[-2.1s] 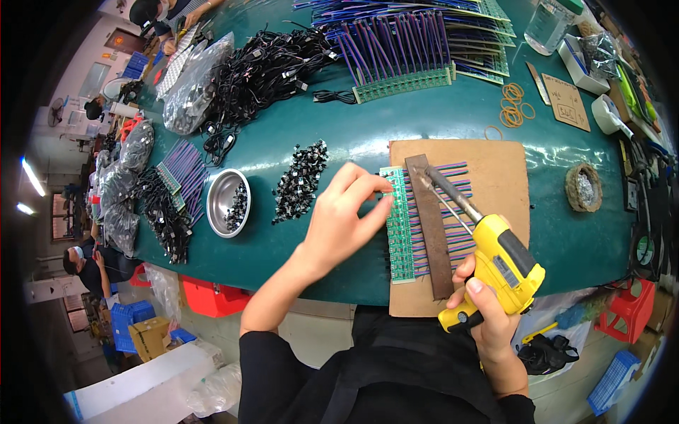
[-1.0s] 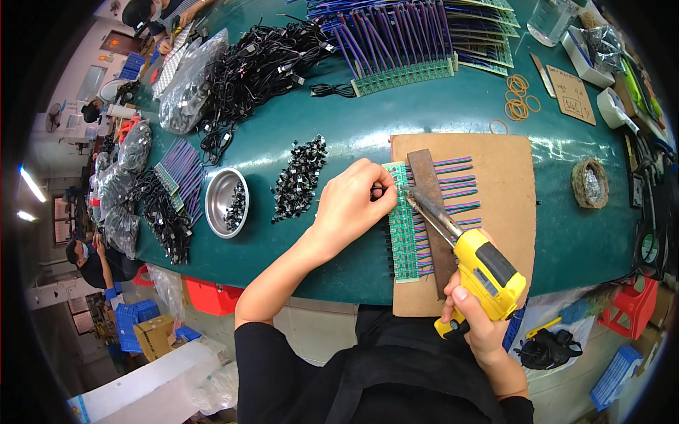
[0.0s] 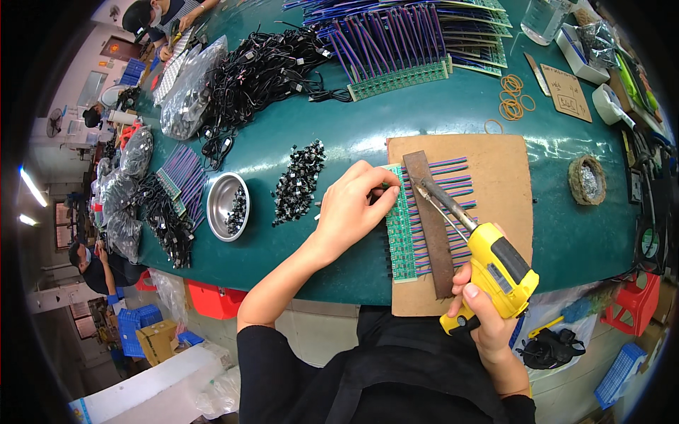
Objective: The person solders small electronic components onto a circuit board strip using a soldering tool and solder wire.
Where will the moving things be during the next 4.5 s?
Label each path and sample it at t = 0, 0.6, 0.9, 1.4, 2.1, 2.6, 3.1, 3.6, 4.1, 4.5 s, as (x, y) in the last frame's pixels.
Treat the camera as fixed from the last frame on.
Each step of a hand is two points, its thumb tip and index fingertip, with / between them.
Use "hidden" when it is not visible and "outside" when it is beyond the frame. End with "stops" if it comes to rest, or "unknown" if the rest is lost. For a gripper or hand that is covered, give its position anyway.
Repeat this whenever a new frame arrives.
yellow soldering gun: (494, 263) (492, 262) (490, 262) (479, 259) (485, 258) (507, 258) (519, 259) (490, 256) (510, 250) (520, 247)
black USB cable: (376, 194) hidden hidden hidden hidden (350, 194) stops
black USB cable: (331, 94) (331, 94) (331, 94) (331, 94) (331, 94) (331, 94) (311, 112) (439, 274) (454, 268) (451, 286)
left hand: (393, 192)/(389, 190) (392, 182)/(390, 177) (388, 186)/(390, 181) (377, 192)/(391, 184) (373, 195)/(386, 186) (352, 128)/(353, 121) (320, 122)/(303, 125) (428, 299)/(413, 273) (440, 276)/(447, 260) (438, 297)/(448, 251)
right hand: (469, 286)/(477, 247) (467, 285)/(476, 243) (465, 285)/(474, 243) (456, 282)/(462, 249) (461, 281)/(471, 240) (483, 281)/(490, 247) (493, 283)/(499, 244) (459, 287)/(481, 231) (476, 276)/(494, 238) (480, 270)/(495, 236)

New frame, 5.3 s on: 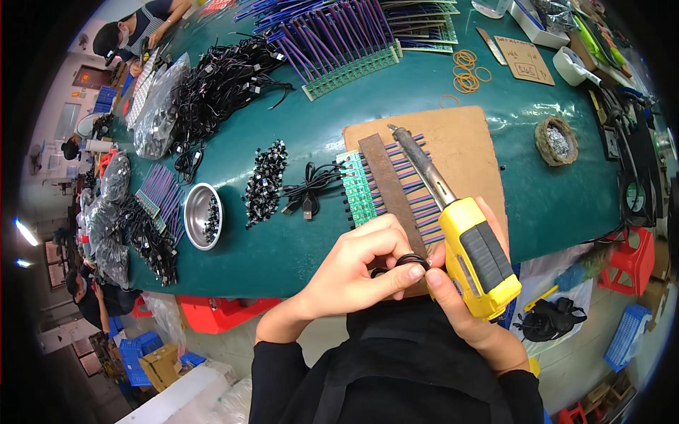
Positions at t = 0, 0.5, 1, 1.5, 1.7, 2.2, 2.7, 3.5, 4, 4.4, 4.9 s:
yellow soldering gun: (472, 246) (472, 244) (487, 240) (471, 249) (458, 253) (488, 239) (454, 244) (460, 241) (469, 244) (469, 247) (463, 249)
black USB cable: (406, 264) (417, 268) (415, 270) (401, 271) (390, 264) (333, 195) (339, 181) (343, 177) (340, 182) (348, 185) hidden
left hand: (418, 272)/(404, 272) (421, 270)/(415, 282) (418, 263)/(410, 287) (425, 280)/(423, 269) (413, 276)/(409, 261) (355, 197)/(352, 191) (351, 180)/(347, 175) (352, 180)/(344, 173) (357, 182)/(354, 174) (355, 183)/(348, 177) (342, 196)/(349, 185)
right hand: (431, 271)/(473, 201) (440, 269)/(474, 198) (444, 266)/(486, 197) (436, 270)/(475, 205) (428, 274)/(464, 211) (460, 266)/(468, 218) (431, 272)/(429, 243) (435, 268)/(436, 235) (445, 269)/(442, 238) (444, 273)/(443, 238) (441, 275)/(440, 240)

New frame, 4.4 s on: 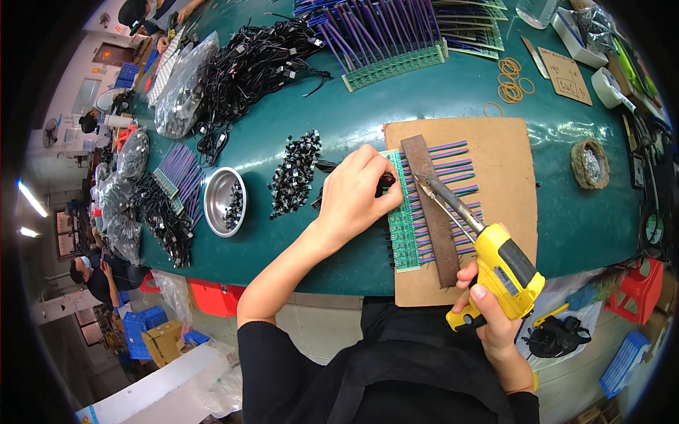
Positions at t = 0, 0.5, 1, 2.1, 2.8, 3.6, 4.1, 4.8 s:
yellow soldering gun: (502, 264) (497, 265) (484, 264) (526, 261) (530, 261) (517, 268) (508, 269) (483, 267)
black USB cable: (384, 184) hidden hidden (347, 191) (347, 191) (347, 191) hidden hidden
black USB cable: hidden hidden hidden hidden (374, 216) (449, 282) (364, 203) (374, 191)
left hand: (391, 183)/(385, 177) (377, 195)/(387, 185) (374, 200)/(381, 191) (353, 137)/(353, 130) (363, 165)/(371, 154) (462, 291)/(460, 282) (385, 198)/(379, 195) (388, 190)/(383, 186)
right hand: (476, 288)/(477, 251) (472, 289)/(474, 253) (458, 288)/(467, 244) (501, 281)/(503, 251) (502, 281)/(504, 250) (480, 285)/(524, 224) (478, 292)/(499, 235) (457, 292)/(473, 240)

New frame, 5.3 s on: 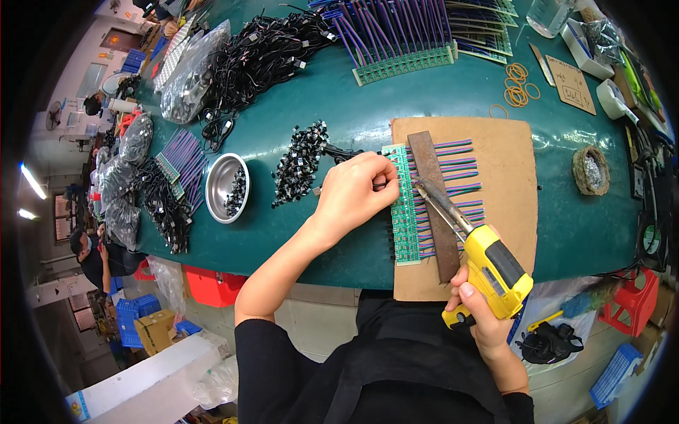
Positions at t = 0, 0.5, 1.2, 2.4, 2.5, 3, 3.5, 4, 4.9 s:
yellow soldering gun: (489, 265) (496, 263) (491, 267) (529, 261) (532, 261) (539, 259) (518, 248) (517, 269) (503, 268)
black USB cable: (379, 185) (379, 185) hidden hidden (353, 173) (353, 173) hidden hidden hidden
black USB cable: hidden hidden hidden hidden hidden (327, 71) (418, 203) (470, 276) (422, 282)
left hand: (392, 184)/(387, 178) (390, 184)/(388, 178) (388, 187)/(396, 181) (388, 186)/(391, 180) (358, 105)/(360, 102) (308, 72)/(298, 68) (385, 209)/(366, 176) (464, 277)/(475, 262) (448, 291)/(450, 282)
right hand: (461, 286)/(481, 236) (467, 284)/(477, 246) (467, 291)/(468, 264) (505, 281)/(510, 249) (508, 281)/(514, 246) (512, 279)/(518, 248) (480, 267)/(513, 216) (476, 283)/(529, 224) (466, 286)/(508, 229)

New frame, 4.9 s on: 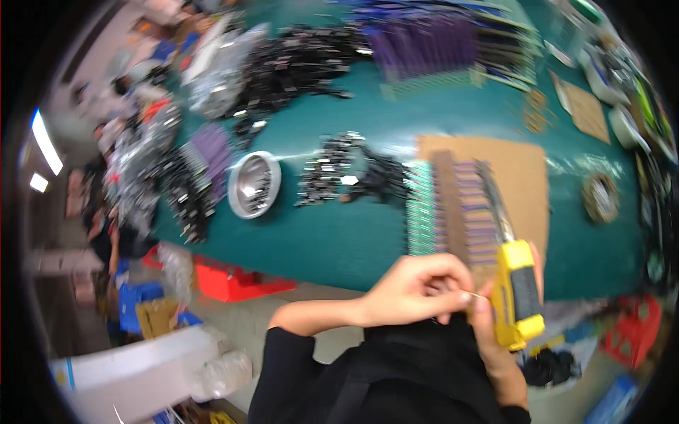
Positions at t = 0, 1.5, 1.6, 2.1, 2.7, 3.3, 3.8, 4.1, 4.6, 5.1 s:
yellow soldering gun: (515, 284) (505, 291) (503, 291) (504, 295) (505, 297) (509, 293) (502, 291) (501, 288) (503, 288) (539, 294)
black USB cable: (440, 290) (403, 207) (404, 208) (403, 215) (404, 215) (403, 215) (406, 216) (408, 215) (402, 215) (400, 215)
left hand: (463, 300)/(466, 293) (421, 207)/(417, 204) (421, 206)/(419, 204) (420, 211)/(418, 209) (422, 212)/(417, 209) (420, 211)/(418, 210) (422, 207)/(417, 207) stops
right hand: (479, 298)/(522, 249) (484, 310)/(489, 277) (480, 309)/(485, 276) (482, 314)/(481, 290) (477, 316)/(498, 270) (486, 313)/(489, 278) (479, 310)/(480, 284) (477, 307)/(480, 282) (481, 309)/(483, 279) (518, 309)/(510, 298)

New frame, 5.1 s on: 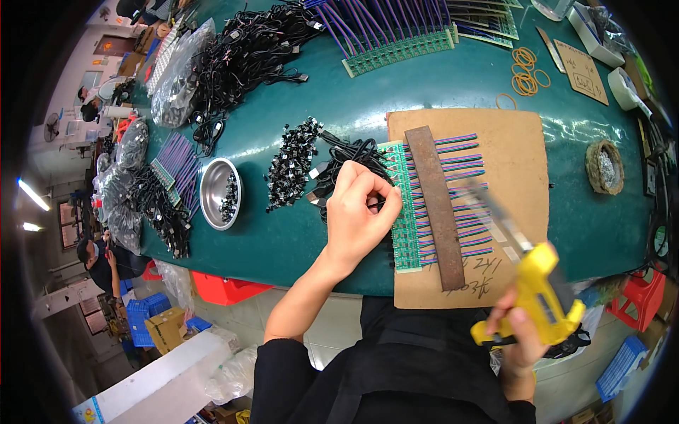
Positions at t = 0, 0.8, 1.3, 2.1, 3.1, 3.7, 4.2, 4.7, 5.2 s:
yellow soldering gun: (541, 286) (660, 298) (596, 267) (568, 254) (552, 289) (522, 305) (518, 294) (501, 294) (497, 293)
black USB cable: (375, 204) (377, 202) (365, 210) hidden (351, 220) (351, 220) hidden hidden hidden
black USB cable: hidden hidden hidden (356, 174) (428, 299) (432, 323) (368, 224) (383, 205) (384, 198)
left hand: (395, 191)/(385, 198) (396, 195)/(388, 195) (355, 191)/(371, 169) (344, 185)/(346, 158) (389, 307)/(397, 307) (460, 329)/(466, 311) (395, 222)/(392, 219) (393, 210)/(390, 203) (395, 210)/(390, 207)
right hand: (517, 307)/(507, 291) (644, 306)/(647, 281) (577, 292)/(573, 249) (531, 277)/(543, 234) (507, 295)/(568, 242) (471, 322)/(531, 252) (479, 320)/(519, 248) (474, 323)/(491, 261) (469, 322)/(490, 258)

